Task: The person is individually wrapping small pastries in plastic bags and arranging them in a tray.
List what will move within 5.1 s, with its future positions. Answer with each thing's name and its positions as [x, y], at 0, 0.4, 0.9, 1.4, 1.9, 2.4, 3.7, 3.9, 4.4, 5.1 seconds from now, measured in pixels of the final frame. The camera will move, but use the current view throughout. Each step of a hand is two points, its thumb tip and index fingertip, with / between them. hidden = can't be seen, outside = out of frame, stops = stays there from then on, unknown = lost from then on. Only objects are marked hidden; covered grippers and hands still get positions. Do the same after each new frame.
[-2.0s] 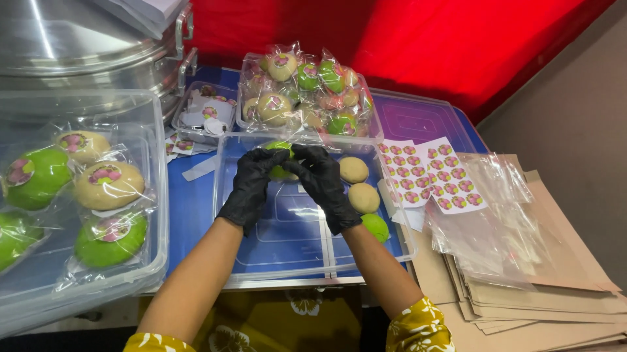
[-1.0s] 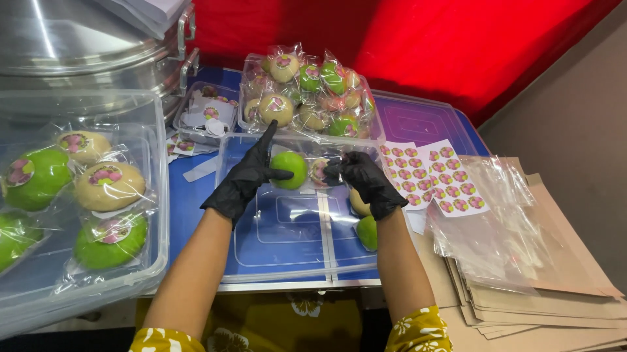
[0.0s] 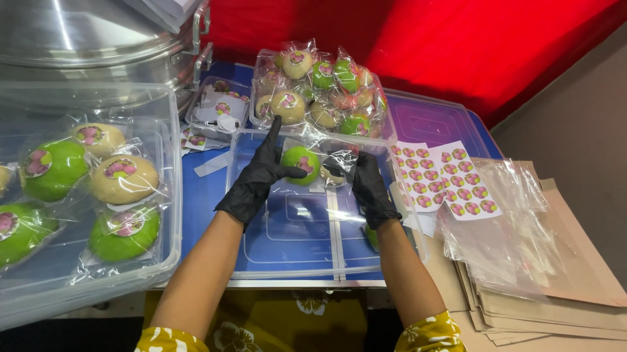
green round bun: [300, 165] [301, 166] [297, 161] [290, 157] [291, 154] [285, 136] [303, 194] [303, 199] stops
clear plastic bag with sticker: [312, 164] [313, 166] [309, 163] [301, 157] [304, 150] [288, 138] [303, 192] [303, 197] stops
left hand: [307, 171]/[281, 117] [311, 177]/[284, 116] [311, 177]/[306, 143] [299, 154]/[290, 133] [299, 147]/[289, 129] [292, 132]/[281, 119] [281, 195]/[277, 193] [276, 193]/[273, 195] [280, 201]/[273, 207] [279, 207]/[267, 203]
right hand: [330, 155]/[343, 145] [358, 154]/[335, 157] [356, 154]/[334, 157] [341, 144]/[336, 138] [356, 138]/[363, 135] [307, 143]/[311, 130] [330, 193]/[328, 194] [352, 198]/[346, 195] [334, 209]/[330, 208] [323, 200]/[333, 208]

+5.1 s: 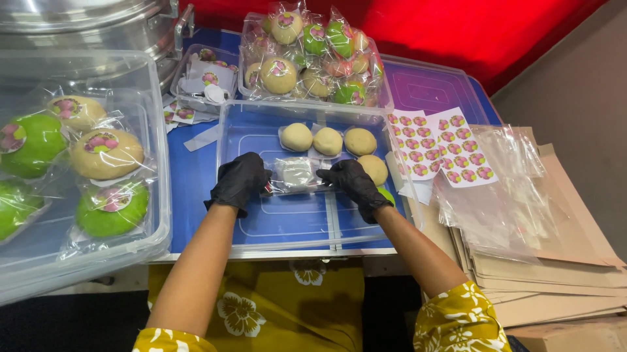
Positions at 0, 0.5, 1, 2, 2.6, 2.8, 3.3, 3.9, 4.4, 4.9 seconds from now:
green round bun: [297, 176] [297, 177] [299, 178] [297, 179] [304, 150] [306, 149] [315, 138] [311, 136] [299, 136] [316, 140]
clear plastic bag with sticker: [296, 175] [297, 175] [299, 177] [296, 177] [304, 148] [306, 148] [314, 138] [311, 135] [298, 135] [316, 139]
left hand: [272, 181]/[261, 178] [267, 166]/[251, 164] [273, 176]/[261, 168] [261, 175]/[260, 168] [275, 135]/[270, 139] [279, 134]/[274, 135] [287, 142]/[282, 137] [287, 135]/[267, 118] [291, 134]/[287, 126] [323, 150]/[315, 125]
right hand: [316, 172]/[326, 180] [326, 170]/[329, 169] [319, 175]/[334, 155] [316, 179]/[321, 165] [330, 149]/[334, 142] [331, 149]/[334, 143] [341, 141]/[338, 138] [324, 150]/[339, 144] [334, 125]/[347, 110] [347, 115]/[344, 123]

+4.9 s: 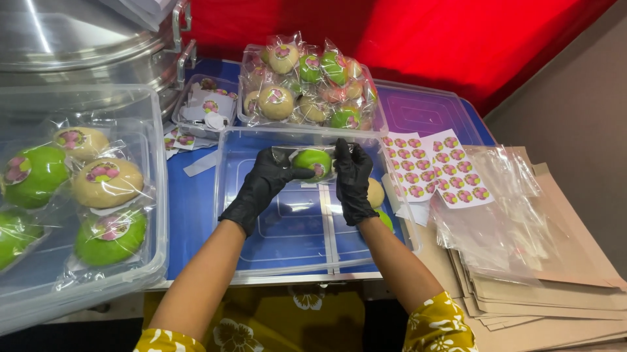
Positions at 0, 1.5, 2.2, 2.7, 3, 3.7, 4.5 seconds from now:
green round bun: [312, 164] [310, 173] [306, 171] [303, 177] [303, 179] [293, 166] [305, 162]
clear plastic bag with sticker: [312, 163] [310, 171] [306, 169] [303, 175] [303, 177] [293, 164] [305, 160]
left hand: [318, 174]/[310, 151] [286, 146]/[288, 149] [282, 143]/[284, 148] [290, 143]/[293, 151] [287, 142]/[291, 149] [271, 138]/[274, 142] [279, 148]/[279, 140]
right hand: [341, 139]/[339, 147] [333, 139]/[331, 148] [340, 140]/[335, 150] [306, 161]/[310, 152] [313, 160]/[317, 160] [306, 162]/[317, 134] [333, 153]/[337, 145]

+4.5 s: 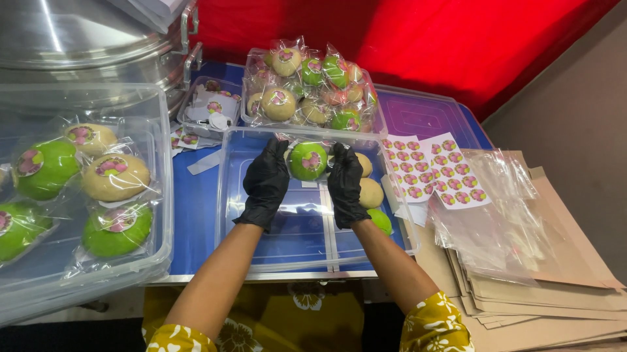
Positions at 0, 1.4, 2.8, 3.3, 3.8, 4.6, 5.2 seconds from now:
green round bun: [308, 161] [311, 169] [122, 109] hidden hidden hidden hidden
clear plastic bag with sticker: [308, 159] [311, 165] [127, 103] hidden hidden hidden hidden
clear plastic bag: hidden hidden hidden [487, 225] [494, 208] [324, 159] [319, 166]
left hand: [283, 147]/[283, 140] [323, 176]/[310, 154] [200, 102]/[193, 54] unknown
right hand: [335, 153]/[339, 145] [320, 145]/[329, 146] [359, 156]/[358, 137] [472, 218]/[492, 202] [526, 209]/[522, 195] [338, 139]/[339, 135] [336, 145]/[345, 140]

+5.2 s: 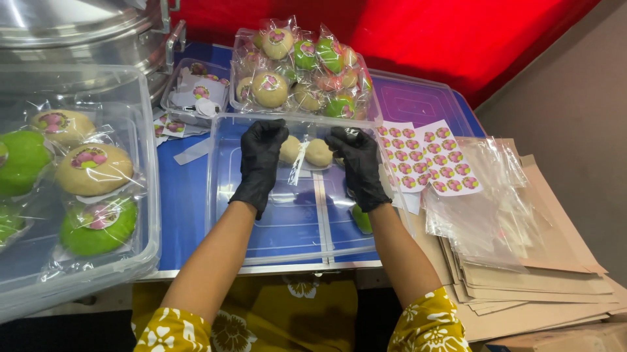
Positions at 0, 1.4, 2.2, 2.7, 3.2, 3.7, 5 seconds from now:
clear plastic bag: [308, 156] [304, 174] [313, 169] [309, 159] [303, 186] [303, 177] [295, 177]
left hand: [289, 129]/[281, 123] [303, 155]/[307, 149] [318, 153]/[313, 155] [304, 143]/[300, 146] [319, 160]/[311, 155] [307, 150]/[296, 143] [300, 135]/[303, 145]
right hand: [326, 135]/[334, 129] [316, 147]/[315, 143] [329, 137]/[326, 141] [312, 148]/[317, 134] [317, 145]/[318, 139] [316, 145]/[320, 135] [311, 155]/[312, 153]

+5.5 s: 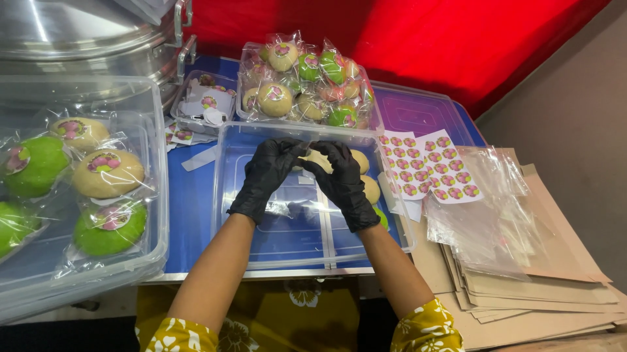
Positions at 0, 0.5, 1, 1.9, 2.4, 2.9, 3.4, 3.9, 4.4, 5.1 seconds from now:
clear plastic bag: [299, 186] [296, 191] [297, 187] [318, 108] [283, 154] [264, 144] [262, 138] stops
beige round bun on paper liner: [294, 157] [294, 157] [294, 157] [294, 157] [294, 157] [294, 157] [285, 157] [291, 197] [290, 200] [297, 192]
left hand: [308, 143]/[312, 149] [304, 141]/[308, 146] [305, 140]/[309, 142] [305, 133]/[263, 100] [250, 116]/[260, 104] [225, 119]/[249, 114] [220, 133]/[240, 114] [217, 137]/[235, 112] [215, 124]/[237, 110] [203, 136]/[234, 110]
right hand: [305, 160]/[314, 142] [299, 168]/[307, 150] [295, 168]/[305, 158] [344, 118]/[343, 113] [281, 170]/[279, 157] [287, 175]/[291, 162] [286, 164]/[283, 142] [298, 184]/[298, 176] [285, 202]/[289, 177] [301, 188]/[301, 167]

